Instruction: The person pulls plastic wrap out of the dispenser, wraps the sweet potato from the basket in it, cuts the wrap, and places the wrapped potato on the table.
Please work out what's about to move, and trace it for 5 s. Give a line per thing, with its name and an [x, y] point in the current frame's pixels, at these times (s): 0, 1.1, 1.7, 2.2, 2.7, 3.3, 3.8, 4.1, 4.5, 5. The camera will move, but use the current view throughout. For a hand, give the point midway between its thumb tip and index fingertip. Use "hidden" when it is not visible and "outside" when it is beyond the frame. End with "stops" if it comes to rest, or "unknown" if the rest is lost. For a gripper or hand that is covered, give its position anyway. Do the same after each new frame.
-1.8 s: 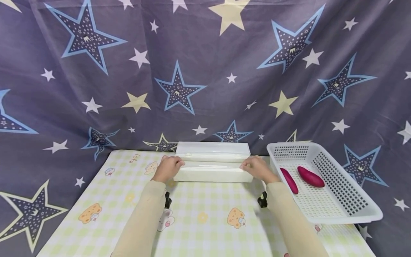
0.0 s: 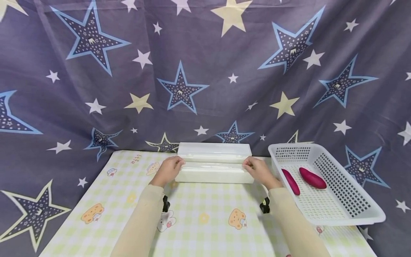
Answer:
clear plastic wrap sheet: [215, 166] [215, 162] [215, 160] [214, 159] [215, 156] [215, 153] [215, 151] [215, 150] stops
left hand: [180, 161] [179, 157] [178, 153] [177, 152] [176, 149] [175, 145] [174, 143] [174, 141] [173, 139] [172, 136]
right hand: [238, 165] [238, 159] [240, 156] [242, 155] [243, 152] [245, 148] [246, 146] [247, 144] [248, 143] [250, 140]

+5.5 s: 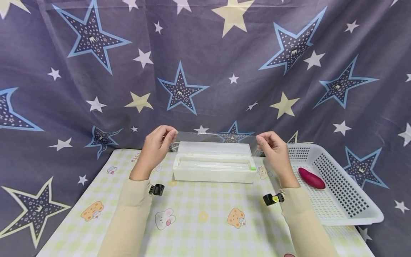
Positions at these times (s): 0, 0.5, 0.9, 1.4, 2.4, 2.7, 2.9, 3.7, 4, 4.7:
clear plastic wrap sheet: [215, 144] [215, 143] [216, 141] [216, 139] [216, 139] [216, 141] [216, 143] [216, 154] [217, 159] [216, 168]
left hand: [171, 134] [170, 132] [168, 129] [167, 127] [165, 127] [166, 130] [166, 132] [167, 144] [171, 150] [176, 159]
right hand: [252, 138] [254, 136] [255, 134] [257, 132] [259, 133] [259, 136] [259, 138] [257, 153] [257, 158] [254, 165]

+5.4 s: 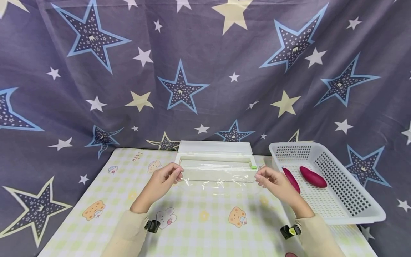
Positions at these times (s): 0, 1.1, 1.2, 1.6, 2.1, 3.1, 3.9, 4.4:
clear plastic wrap sheet: [217, 177] [216, 192] [216, 193] [215, 198] [214, 204] stops
left hand: [177, 170] [176, 199] [176, 201] [176, 207] [175, 220] [183, 189] [181, 183] [182, 182]
right hand: [251, 176] [246, 209] [246, 211] [245, 219] [242, 219] [239, 197] [240, 191] [243, 186]

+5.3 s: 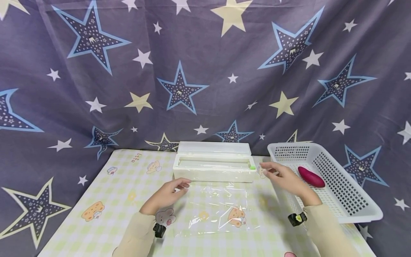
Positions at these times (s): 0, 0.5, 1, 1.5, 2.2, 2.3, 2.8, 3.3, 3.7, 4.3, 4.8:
purple sweet potato: [290, 181] [290, 181] [290, 181] [290, 181] [290, 181] [290, 181] [290, 180] [290, 180] [291, 179] [289, 173] [287, 165]
left hand: [186, 184] [188, 188] [190, 191] [197, 193] [208, 197] [209, 197] [213, 198] [218, 198] [219, 197] [218, 192] [214, 187]
right hand: [256, 168] [269, 160] [280, 159] [282, 164] [284, 173] [284, 174] [283, 178] [284, 179] [287, 179] [285, 174] [282, 166]

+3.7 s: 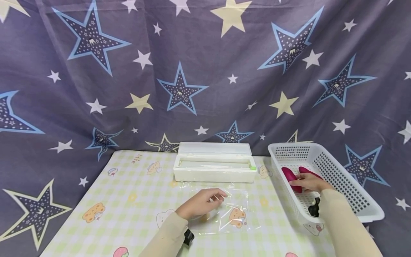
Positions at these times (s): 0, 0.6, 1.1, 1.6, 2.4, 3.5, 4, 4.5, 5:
purple sweet potato: [292, 179] [290, 173] [288, 165] [280, 158] [256, 165] [227, 189] [222, 192] [221, 193] [220, 199]
left hand: [219, 197] [219, 193] [215, 188] [209, 186] [206, 186] [210, 185] [212, 189] [209, 189] [209, 196]
right hand: [287, 179] [286, 174] [283, 166] [275, 161] [252, 167] [224, 191] [220, 193] [224, 194] [223, 199]

